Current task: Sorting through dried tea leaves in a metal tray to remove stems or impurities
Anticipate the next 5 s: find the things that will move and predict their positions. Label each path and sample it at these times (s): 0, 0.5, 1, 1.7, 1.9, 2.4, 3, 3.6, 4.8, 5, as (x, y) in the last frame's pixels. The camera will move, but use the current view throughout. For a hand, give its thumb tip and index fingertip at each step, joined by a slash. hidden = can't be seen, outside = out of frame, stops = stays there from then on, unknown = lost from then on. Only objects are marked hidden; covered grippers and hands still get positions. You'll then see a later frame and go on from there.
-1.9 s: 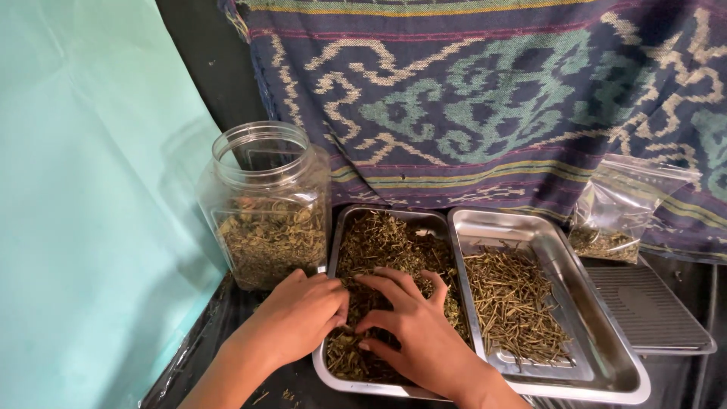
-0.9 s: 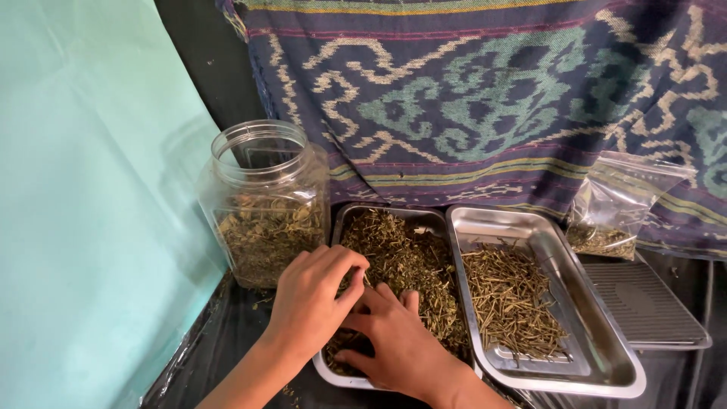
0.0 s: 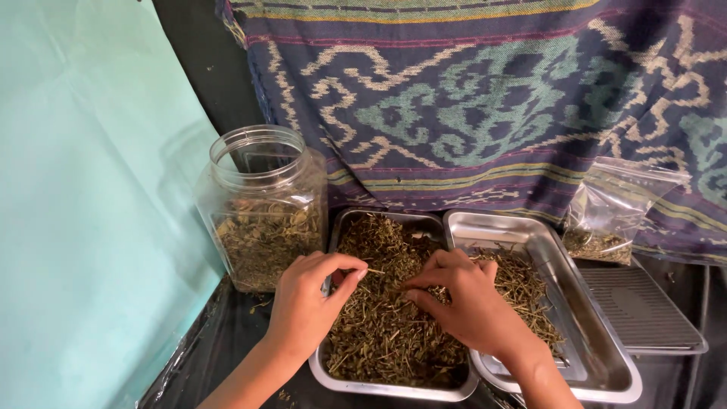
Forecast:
pale tea stem: (374, 270) (391, 286) hidden hidden hidden hidden hidden hidden hidden hidden
left hand: (364, 275)/(365, 267) (381, 292)/(377, 291) (389, 308)/(385, 294) (373, 291)/(375, 284) (374, 293)/(376, 288) (370, 290)/(371, 283) (394, 300)/(401, 290) (383, 293)/(380, 290) (381, 290)/(379, 277) (313, 209)/(311, 214)
right hand: (407, 296)/(399, 293) (399, 310)/(396, 277) (483, 256)/(484, 251) (442, 272)/(439, 264) (486, 256)/(493, 251) (413, 327)/(416, 324) (469, 281)/(488, 284) (407, 318)/(409, 310) (473, 279)/(476, 278) (452, 285)/(453, 287)

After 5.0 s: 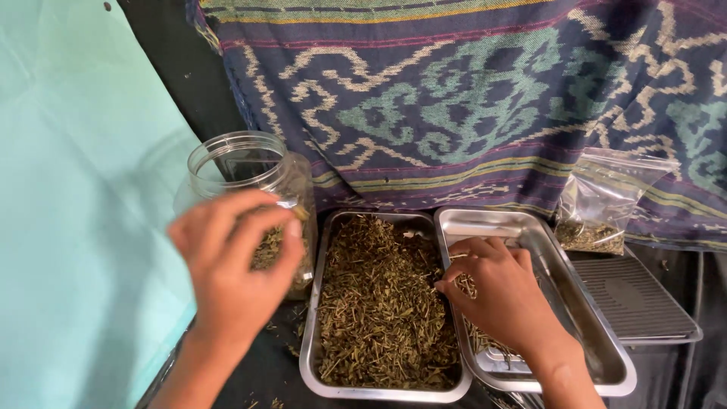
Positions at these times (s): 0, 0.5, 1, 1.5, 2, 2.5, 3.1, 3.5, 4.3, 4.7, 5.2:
pile of dried tea leaves: (382, 304) (382, 304) (394, 308) (387, 308) (392, 309) (394, 314) (386, 307) (380, 319) stops
left hand: (292, 217)/(290, 222) (272, 205)/(280, 199) (363, 276)/(366, 265) (379, 221)/(372, 235) (388, 245)/(380, 266) (385, 294)/(416, 267) (384, 329)/(381, 279) (388, 346)/(397, 271) (375, 291)/(378, 276) stops
right hand: (442, 286)/(443, 287) (430, 292)/(436, 291) (429, 297)/(433, 295) (430, 295)/(435, 289) (433, 294)/(436, 285) (440, 284)/(436, 278) (417, 320)/(406, 290) (421, 294)/(411, 275) (399, 291)/(396, 286) (397, 288)/(391, 286) (406, 278)/(407, 275)

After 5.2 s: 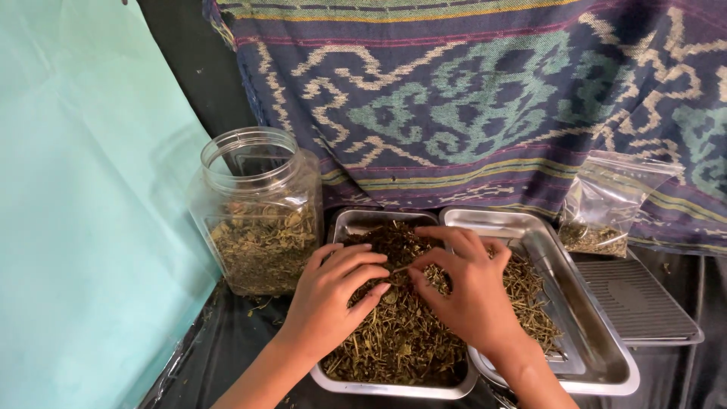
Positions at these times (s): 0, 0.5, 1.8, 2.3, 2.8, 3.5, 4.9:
left hand: (386, 287)/(386, 273) (375, 282)/(377, 277) (393, 291)/(390, 269) (343, 220)/(337, 213) (362, 228)/(362, 220) (384, 278)/(382, 275) (330, 203)/(325, 195)
right hand: (415, 274)/(416, 271) (485, 228)/(489, 258) (416, 282)/(415, 276) (412, 280)/(408, 275) (400, 307)/(390, 289) (402, 301)/(414, 303) (403, 286)/(409, 278)

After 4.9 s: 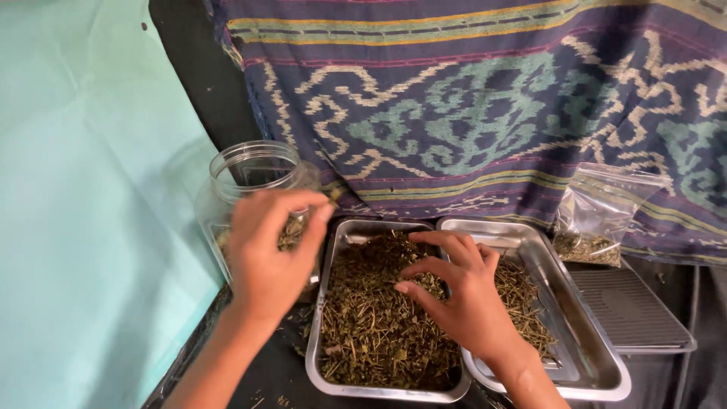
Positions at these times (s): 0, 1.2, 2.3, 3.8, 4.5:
thin tea stem: hidden hidden hidden (387, 297) (463, 265)
left hand: (329, 207)/(324, 200) (370, 307)/(371, 298) (381, 300)/(375, 285) (382, 301)/(379, 295) (378, 294)/(373, 291)
right hand: (398, 288)/(403, 280) (396, 288)/(398, 281) (468, 264)/(470, 267) (388, 305)/(391, 303) (467, 270)/(463, 275)

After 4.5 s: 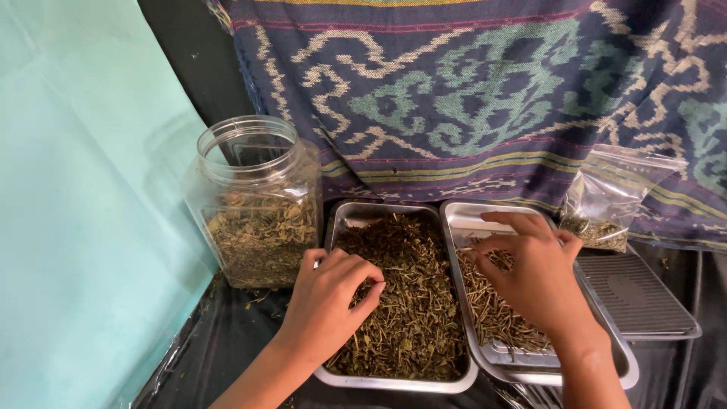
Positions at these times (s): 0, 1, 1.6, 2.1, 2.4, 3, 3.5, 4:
dried green tea leaf: hidden hidden hidden hidden (400, 288) (356, 235) hidden hidden
left hand: (382, 286)/(377, 283) (376, 281)/(374, 273) (385, 282)/(385, 274) (378, 275)/(376, 272) (383, 290)/(392, 281) (350, 240)/(344, 234) (272, 170)/(288, 162) (370, 265)/(376, 263)
right hand: (476, 260)/(472, 264) (437, 298)/(437, 269) (407, 293)/(405, 261) (396, 348)/(400, 347) (408, 292)/(402, 285) (435, 265)/(411, 260) (402, 302)/(394, 292) (392, 310)/(394, 303)

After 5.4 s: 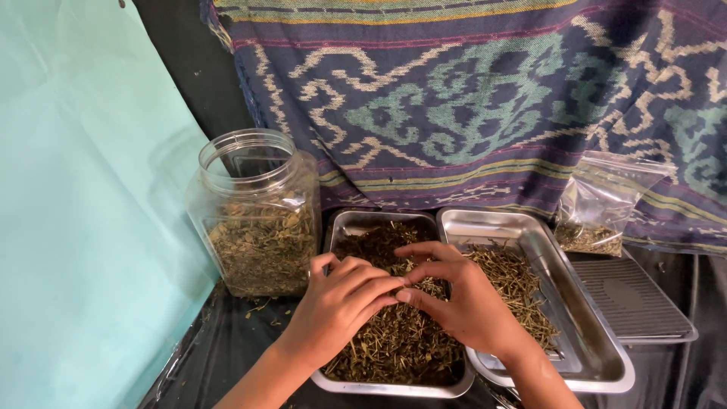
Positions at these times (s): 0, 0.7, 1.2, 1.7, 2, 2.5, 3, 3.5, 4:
pile of dried tea leaves: (392, 316) (392, 316) (392, 316) (392, 316) (394, 303) (398, 302) (397, 306) stops
dried tea leaf with stalk: (406, 284) (337, 219) hidden hidden hidden hidden hidden hidden hidden
left hand: (393, 299)/(401, 280) (328, 224)/(324, 211) (225, 147)/(230, 159) (332, 349)/(338, 294) (355, 322)/(363, 282) (409, 333)/(403, 245) (393, 332)/(404, 286) (390, 283)/(390, 278) (381, 281)/(378, 276)
right hand: (399, 294)/(399, 292) (414, 270)/(409, 263) (409, 274)/(403, 266) (408, 276)/(405, 270) (408, 277)/(405, 272) (412, 281)/(411, 266) (419, 269)/(424, 277) (416, 279)/(421, 274) (415, 301)/(413, 298)

